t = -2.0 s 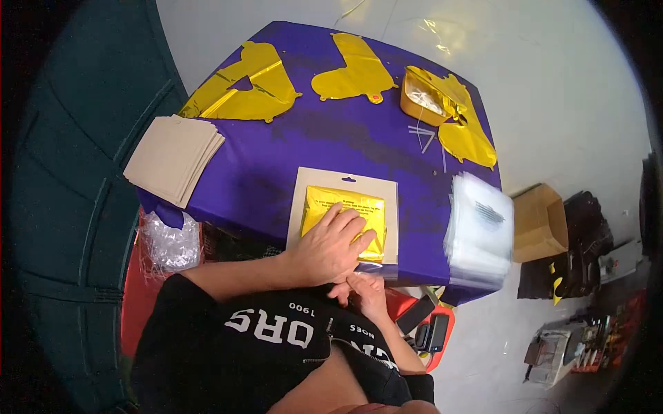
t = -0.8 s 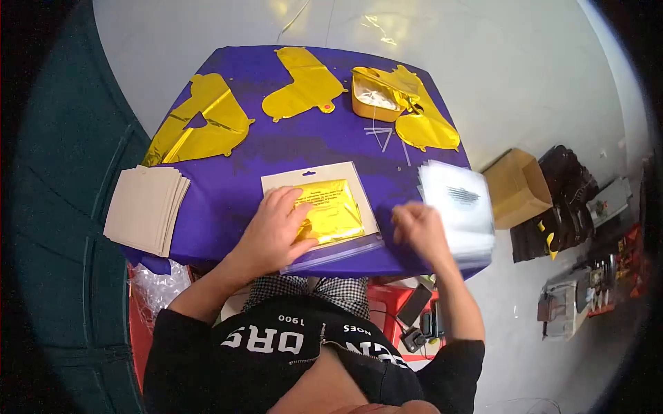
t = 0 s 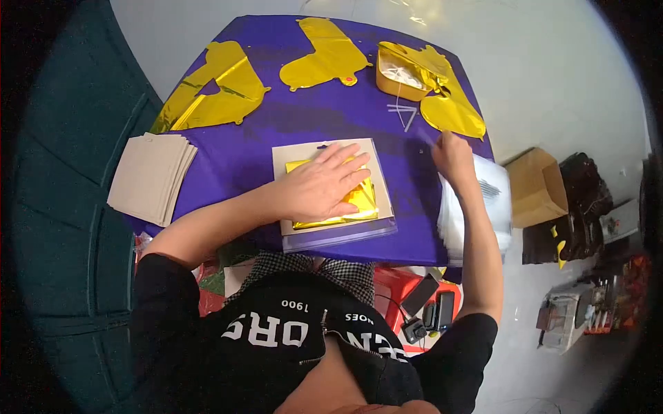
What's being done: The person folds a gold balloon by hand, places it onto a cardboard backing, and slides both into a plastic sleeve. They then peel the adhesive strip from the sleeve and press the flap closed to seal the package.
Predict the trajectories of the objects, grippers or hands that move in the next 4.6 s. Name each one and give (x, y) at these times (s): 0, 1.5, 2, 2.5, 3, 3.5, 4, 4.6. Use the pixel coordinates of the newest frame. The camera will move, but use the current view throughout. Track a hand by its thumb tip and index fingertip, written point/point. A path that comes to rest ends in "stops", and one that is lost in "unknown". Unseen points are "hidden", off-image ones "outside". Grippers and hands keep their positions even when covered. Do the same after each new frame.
thin clear plastic straw: (428, 139) (386, 208) (380, 213) (379, 211) (388, 219) (382, 214) stops
left hand: (350, 209)/(366, 171) (347, 226)/(356, 183) (345, 228)/(357, 183) (346, 227)/(362, 183) (352, 225)/(365, 181) stops
right hand: (437, 145)/(442, 147) (390, 226)/(392, 216) (386, 227)/(388, 225) (387, 226)/(388, 221) (398, 231)/(400, 229) (388, 228)/(391, 230) (388, 231)/(393, 235) (385, 220)/(395, 226)

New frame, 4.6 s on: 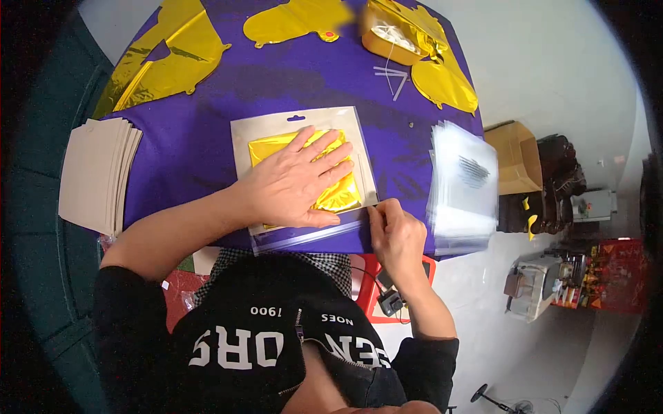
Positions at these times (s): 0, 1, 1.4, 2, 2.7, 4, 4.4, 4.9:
gold balloon package with cardboard backing and clear sleeve: (302, 176) (302, 176) (306, 178) (313, 234) (302, 229) (334, 178) (300, 184) (300, 173)
thin clear plastic straw: (368, 200) (362, 176) (360, 171) hidden hidden (401, 135) (289, 217) (322, 197)
left hand: (333, 219)/(349, 163) (332, 216)/(347, 163) (337, 200)/(346, 161) (350, 212)/(353, 189) (321, 181)/(331, 169) (273, 90)/(265, 64) (282, 150)/(295, 133) (302, 141)/(317, 131)
right hand: (371, 209)/(382, 217) (335, 255)/(361, 198) (372, 292)/(371, 283) (337, 265)/(326, 261) (388, 204)/(393, 189) (397, 187)/(392, 191) (369, 229)/(355, 245) (323, 254)/(334, 213)

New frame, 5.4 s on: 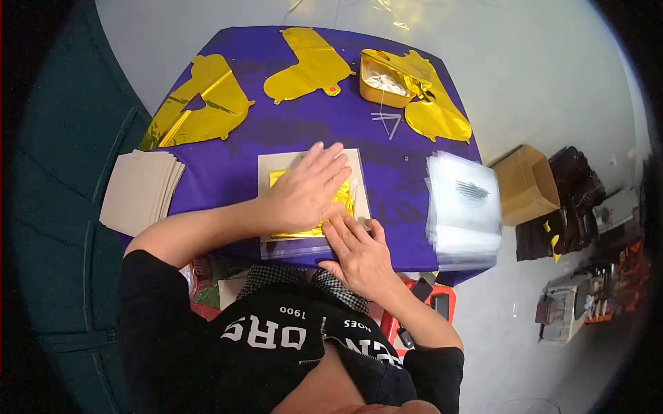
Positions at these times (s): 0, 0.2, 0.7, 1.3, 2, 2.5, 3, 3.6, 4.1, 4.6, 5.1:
thin clear plastic straw: (354, 194) (354, 194) (354, 194) (345, 207) (354, 215) (354, 216) (352, 226) (358, 231) (362, 229) (354, 220) (358, 217)
left hand: (339, 204)/(347, 169) (341, 225)/(345, 179) (336, 237)/(344, 178) stops
right hand: (322, 263)/(331, 226) (329, 260)/(333, 226) (365, 252)/(364, 232) (358, 252)/(357, 223) (368, 238)/(377, 234) (368, 240)/(375, 239) (368, 249)/(375, 251) (373, 253)/(378, 250) (375, 247)/(380, 245) (369, 237)/(372, 239) (368, 235)/(372, 240)

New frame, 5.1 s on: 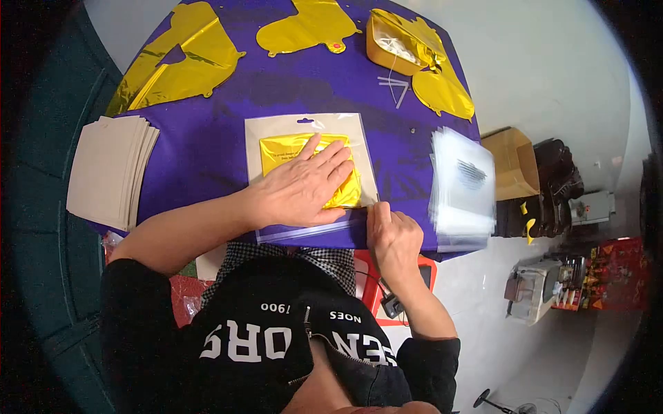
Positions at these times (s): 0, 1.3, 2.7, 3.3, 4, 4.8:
thin clear plastic straw: (371, 198) (368, 196) (366, 205) (366, 182) (364, 182) hidden
right hand: (374, 214)/(378, 221) (370, 210)/(376, 216) (378, 220)/(378, 216) (369, 206)/(380, 217) (379, 210)/(398, 218) (354, 258)/(374, 214)

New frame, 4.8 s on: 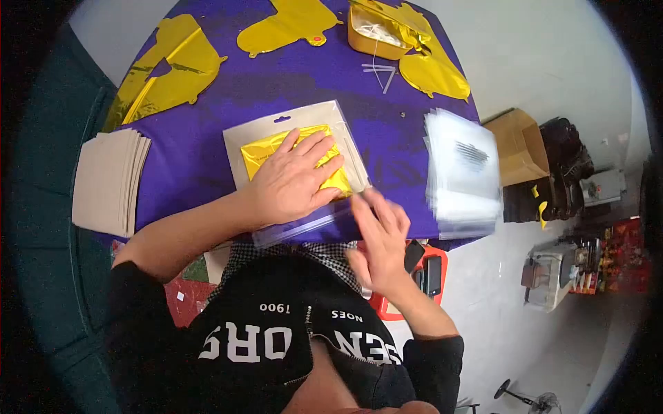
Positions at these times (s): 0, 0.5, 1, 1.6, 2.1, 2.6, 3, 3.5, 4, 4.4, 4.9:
gold balloon package with cardboard backing and clear sleeve: (295, 169) (309, 235) (304, 245) (305, 228) (302, 218) (315, 214) (318, 225) (325, 228) (309, 222) (313, 235) (315, 226)
clear adhesive backing strip: hidden hidden hidden hidden hidden hidden hidden (370, 142) (352, 140) (352, 148) (400, 143)
left hand: (335, 193)/(339, 158) (322, 231)/(314, 227) (312, 218)/(314, 191) (306, 203)/(312, 185) (304, 184)/(313, 170) (320, 172)/(347, 136) (330, 187)/(350, 156) (335, 194)/(369, 148) (311, 190)/(338, 129) (330, 201)/(360, 150) (308, 201)/(334, 142)
right hand: (341, 249)/(359, 202) (345, 248)/(330, 249) (344, 256)/(333, 260) (340, 173)/(338, 181) (339, 149)/(335, 164) (356, 134)/(361, 115) (361, 139)/(373, 131) (387, 133)/(390, 133) (367, 143)/(376, 132) (363, 147)/(373, 146) (437, 115)/(440, 117)

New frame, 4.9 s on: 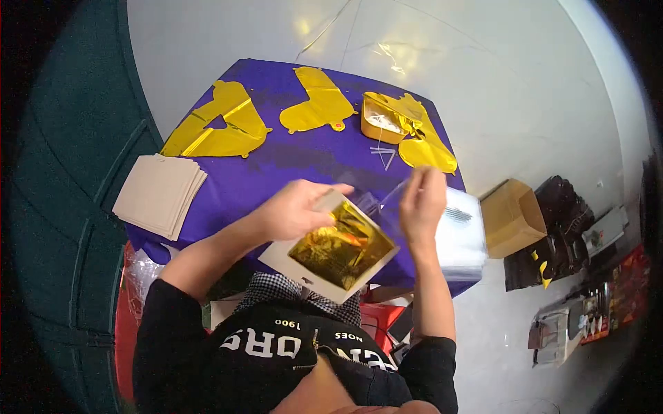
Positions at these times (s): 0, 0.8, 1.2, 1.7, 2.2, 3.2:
gold balloon package with cardboard backing and clear sleeve: (334, 244) (329, 250) (321, 250) (310, 240) (331, 256) (333, 233)
left hand: (332, 223)/(350, 190) (300, 226)/(307, 210) (295, 226)/(304, 211) (288, 211)/(296, 198) (330, 226)/(341, 211) (313, 165)/(321, 178)
right hand: (414, 174)/(416, 175) (381, 236)/(361, 209) (384, 237)/(368, 223) (416, 233)/(414, 247) (320, 204)/(342, 200) (390, 236)/(386, 245)

